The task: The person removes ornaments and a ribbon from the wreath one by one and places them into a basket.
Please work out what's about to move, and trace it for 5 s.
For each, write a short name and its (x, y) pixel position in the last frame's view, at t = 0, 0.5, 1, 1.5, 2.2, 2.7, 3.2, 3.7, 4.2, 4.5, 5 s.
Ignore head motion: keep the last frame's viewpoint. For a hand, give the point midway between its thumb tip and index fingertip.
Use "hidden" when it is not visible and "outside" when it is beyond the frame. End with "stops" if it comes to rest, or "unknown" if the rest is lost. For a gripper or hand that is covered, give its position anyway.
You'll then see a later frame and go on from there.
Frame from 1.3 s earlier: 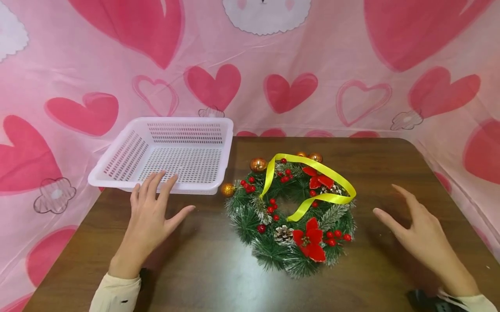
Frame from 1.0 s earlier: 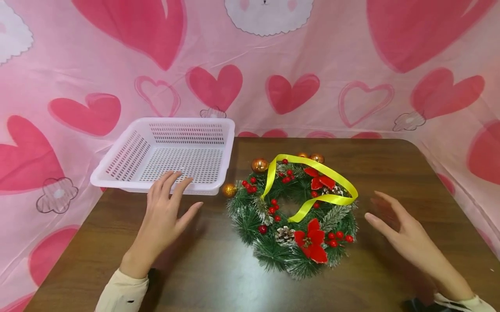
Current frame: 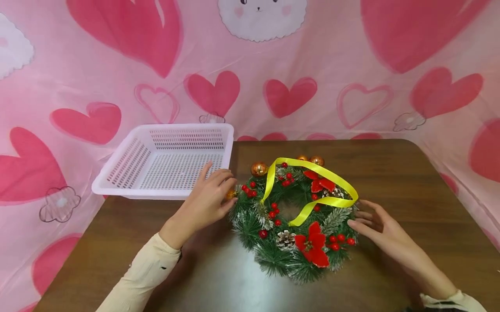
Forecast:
small gold ball ornament: (230, 195) (234, 195) (238, 194) (238, 197) (243, 197) (241, 195) (237, 190) (229, 184) (214, 173) (208, 167) (198, 162)
left hand: (236, 193) (230, 195) (241, 196) (242, 199) (247, 199) (245, 197) (241, 195) (233, 187) (219, 175) (211, 170) (201, 163)

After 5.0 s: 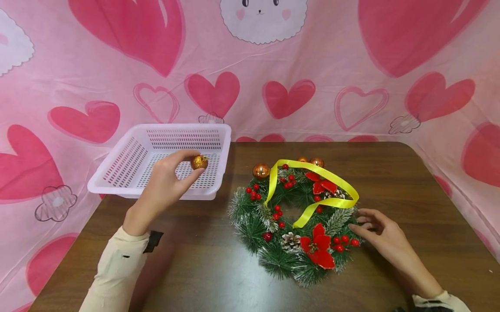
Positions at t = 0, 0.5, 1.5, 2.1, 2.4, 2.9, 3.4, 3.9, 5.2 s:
small gold ball ornament: (199, 163) (195, 160) (188, 157) (176, 187) stops
left hand: (200, 163) (196, 161) (185, 154) (186, 158) (186, 157) (190, 157) (202, 157) (214, 154) (254, 160)

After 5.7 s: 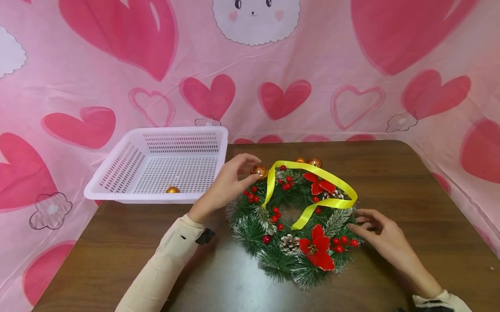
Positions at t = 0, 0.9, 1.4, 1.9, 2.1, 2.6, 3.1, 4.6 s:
shiny copper ball ornament: (259, 172) (260, 174) (261, 174) (266, 177) (267, 180) (268, 181) (268, 182) (270, 185)
left hand: (260, 170) (261, 174) (263, 175) (269, 178) (270, 181) (272, 181) (272, 184) (277, 189)

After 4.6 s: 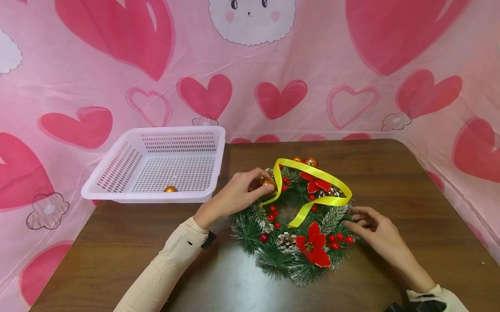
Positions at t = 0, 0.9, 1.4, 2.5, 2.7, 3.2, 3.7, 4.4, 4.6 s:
left hand: (273, 187) (274, 187) (274, 187) (272, 176) (272, 176) (273, 178) (275, 181) (277, 189) (276, 190)
right hand: (349, 218) (350, 218) (349, 218) (346, 197) (319, 190) (284, 189) (291, 192) (294, 202) (292, 203)

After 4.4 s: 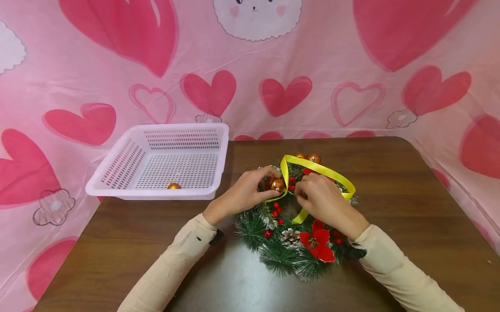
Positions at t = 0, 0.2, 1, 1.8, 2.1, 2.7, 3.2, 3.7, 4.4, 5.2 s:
shiny copper ball ornament: (277, 185) (277, 186) (258, 177) (238, 156) (224, 147) (199, 151) (190, 150) (184, 154) (187, 164) (192, 177)
left hand: (280, 187) (280, 187) (262, 178) (238, 156) (225, 146) (197, 150) (190, 150) (184, 154) (188, 164) (191, 172)
right hand: (298, 200) (295, 200) (340, 192) (349, 209) (349, 210) stops

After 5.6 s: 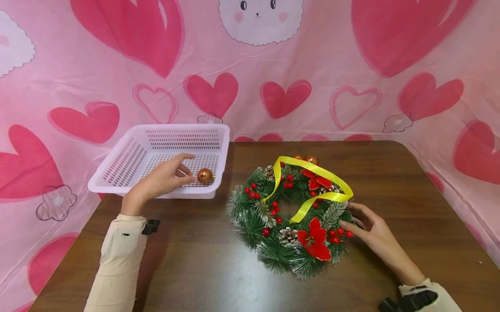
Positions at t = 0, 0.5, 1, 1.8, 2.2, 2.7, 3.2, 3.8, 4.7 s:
green Christmas wreath with yellow ribbon: (290, 217) (290, 217) (290, 217) (289, 216) (291, 228) (300, 239) (303, 244) stops
small gold ball ornament: (298, 158) (298, 158) (298, 158) (298, 158) (283, 163) (267, 176) (264, 181) (258, 185) (257, 175)
left hand: (193, 169) (198, 165) (206, 164) (231, 164) (247, 165) (262, 169) (265, 180) (261, 186) (260, 176)

